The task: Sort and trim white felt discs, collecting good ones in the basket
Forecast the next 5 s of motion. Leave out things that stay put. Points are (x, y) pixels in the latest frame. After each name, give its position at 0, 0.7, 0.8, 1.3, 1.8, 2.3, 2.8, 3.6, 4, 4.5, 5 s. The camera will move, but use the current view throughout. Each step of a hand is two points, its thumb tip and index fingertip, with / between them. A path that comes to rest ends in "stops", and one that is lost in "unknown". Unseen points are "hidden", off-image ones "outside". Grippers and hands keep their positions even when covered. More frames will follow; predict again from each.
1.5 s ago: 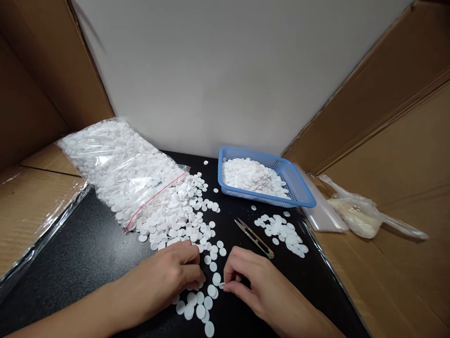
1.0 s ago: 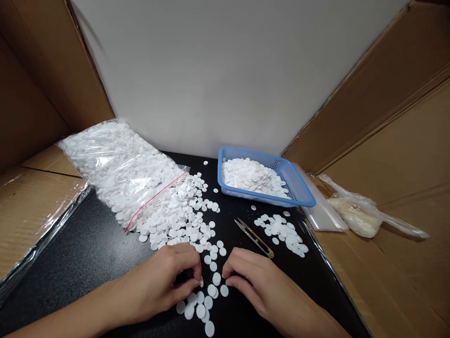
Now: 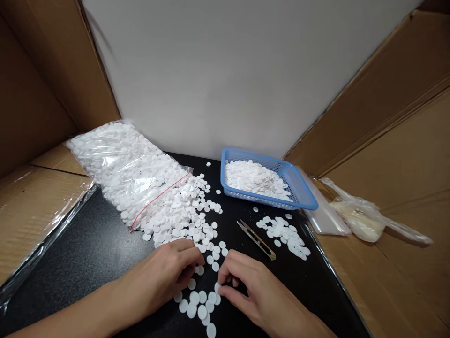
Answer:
white felt disc: (226, 291) (226, 291) (224, 291) (219, 301) stops
left hand: (185, 267)/(201, 274) (182, 239)/(191, 250) (183, 242)/(192, 251) (177, 279)/(204, 288) (182, 249)/(188, 256) (190, 264)/(190, 268) (183, 247)/(189, 260) (186, 263)/(193, 273) (191, 254)/(190, 263) (192, 263)/(196, 273) (185, 252)/(194, 263)
right hand: (225, 287)/(222, 290) (229, 284)/(222, 286) (224, 289)/(218, 290) (226, 263)/(223, 273) (216, 264)/(209, 265) (219, 270)/(221, 282) (220, 258)/(216, 265) (216, 271)/(213, 276) (222, 253)/(221, 267) (220, 263)/(217, 277) (225, 267)/(210, 270)

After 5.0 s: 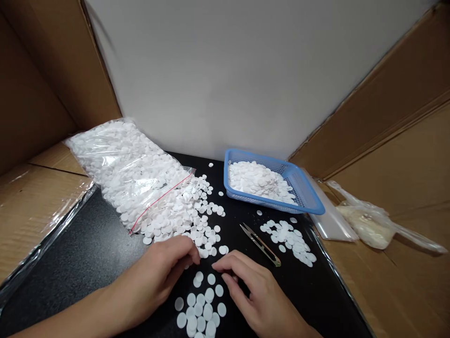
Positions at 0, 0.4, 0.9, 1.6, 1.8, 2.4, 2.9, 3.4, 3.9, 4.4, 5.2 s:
left hand: (187, 258)/(196, 270) (184, 302)/(211, 317) (193, 276)/(204, 279) (196, 279)/(198, 294) (194, 275)/(200, 288) (205, 316)/(217, 328) (185, 292)/(216, 288) (186, 286)/(211, 286) (189, 277)/(207, 278) (188, 265)/(200, 278) (188, 253)/(199, 266)
right hand: (228, 274)/(213, 277) (234, 257)/(224, 254) (214, 280)/(207, 288) (223, 285)/(217, 294) (227, 284)/(223, 293) (229, 270)/(224, 276) (226, 277)/(224, 288) (225, 265)/(223, 278) (227, 255)/(221, 256) (226, 276)/(220, 285) (212, 293)/(206, 303)

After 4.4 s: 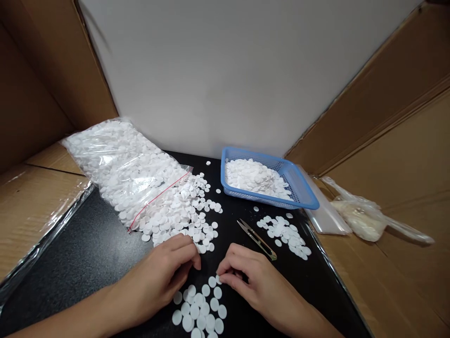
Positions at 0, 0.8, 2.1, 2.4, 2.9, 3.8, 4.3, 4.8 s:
white felt disc: hidden hidden hidden hidden hidden hidden (208, 264) (224, 266)
left hand: (186, 261)/(198, 273) (186, 249)/(196, 261) (183, 254)/(182, 260) (190, 267)/(189, 277) (187, 258)/(193, 261) (183, 252)/(197, 254) (191, 263)/(195, 264) (205, 270)/(205, 278)
right hand: (223, 271)/(218, 279) (209, 287)/(204, 297) (207, 258)/(200, 265) (210, 270)/(207, 279) (216, 256)/(219, 265) (213, 260)/(208, 265) (215, 262)/(211, 269) (221, 262)/(227, 257)

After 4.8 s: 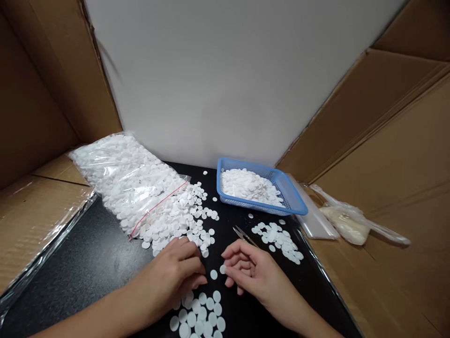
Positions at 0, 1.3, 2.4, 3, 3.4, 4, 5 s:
metal thread snips: (247, 238) (267, 237) (267, 241) (266, 238) (266, 239) (266, 240) (265, 242)
white felt disc: (223, 269) (249, 231) (255, 237) (253, 235) (253, 236) stops
left hand: (205, 275)/(205, 282) (258, 228)/(252, 233) (266, 236)/(259, 239) (263, 233)/(258, 238) (263, 235)/(259, 239) (264, 236)/(260, 241) (263, 239)/(262, 244)
right hand: (220, 266)/(225, 261) (269, 239)/(253, 217) (268, 244)/(255, 221) (270, 243)/(257, 220) (270, 244)/(257, 222) (270, 245)/(256, 225) (270, 246)/(255, 227)

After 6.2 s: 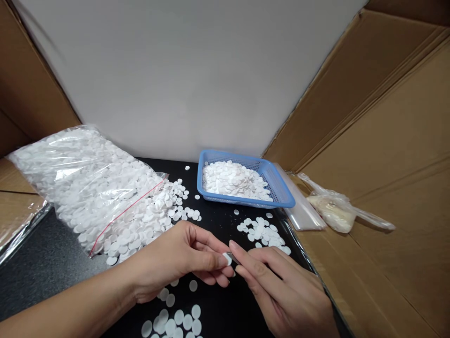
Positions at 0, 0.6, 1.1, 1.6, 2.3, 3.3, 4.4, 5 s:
metal thread snips: (240, 262) (238, 267) (237, 269) (254, 242) (273, 248) (279, 267) (244, 259) (246, 258)
white felt disc: (227, 258) (226, 264) (223, 267) (223, 263) (234, 277) (230, 259) (231, 253) (229, 253)
left hand: (240, 260)/(239, 265) (241, 264)/(237, 270) (233, 273)/(236, 278) (234, 272)/(233, 267) (250, 287)/(247, 266) (246, 261)/(239, 262) (243, 249)/(240, 258) (246, 253)/(242, 254)
right hand: (248, 262)/(228, 242) (245, 264)/(227, 245) (243, 267)/(225, 250) (254, 243)/(241, 224) (250, 235)/(240, 235) (252, 247)/(263, 276) (253, 259)/(232, 236) (254, 259)/(234, 238)

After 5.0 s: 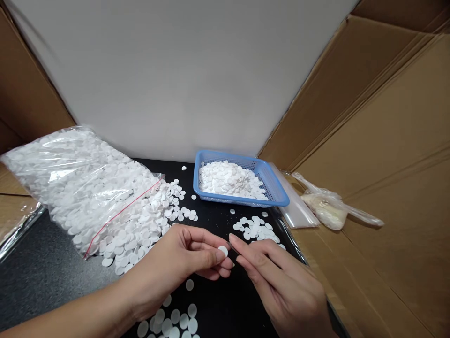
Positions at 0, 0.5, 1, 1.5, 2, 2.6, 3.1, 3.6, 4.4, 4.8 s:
metal thread snips: (240, 256) (235, 260) (235, 261) (239, 238) (236, 240) (244, 252) stops
left hand: (239, 252)/(236, 253) (237, 256)/(240, 267) (233, 258)/(239, 271) (226, 264)/(231, 245) (167, 284)/(191, 264) (52, 316)/(65, 324) (78, 334)/(98, 304) unknown
right hand: (248, 257)/(228, 237) (243, 259)/(223, 241) (241, 260)/(225, 244) (239, 236)/(231, 223) (232, 240)/(232, 239) (201, 281)/(187, 290) (196, 291)/(165, 287) (188, 274)/(180, 281) (183, 310)/(174, 316) (179, 311)/(176, 316)

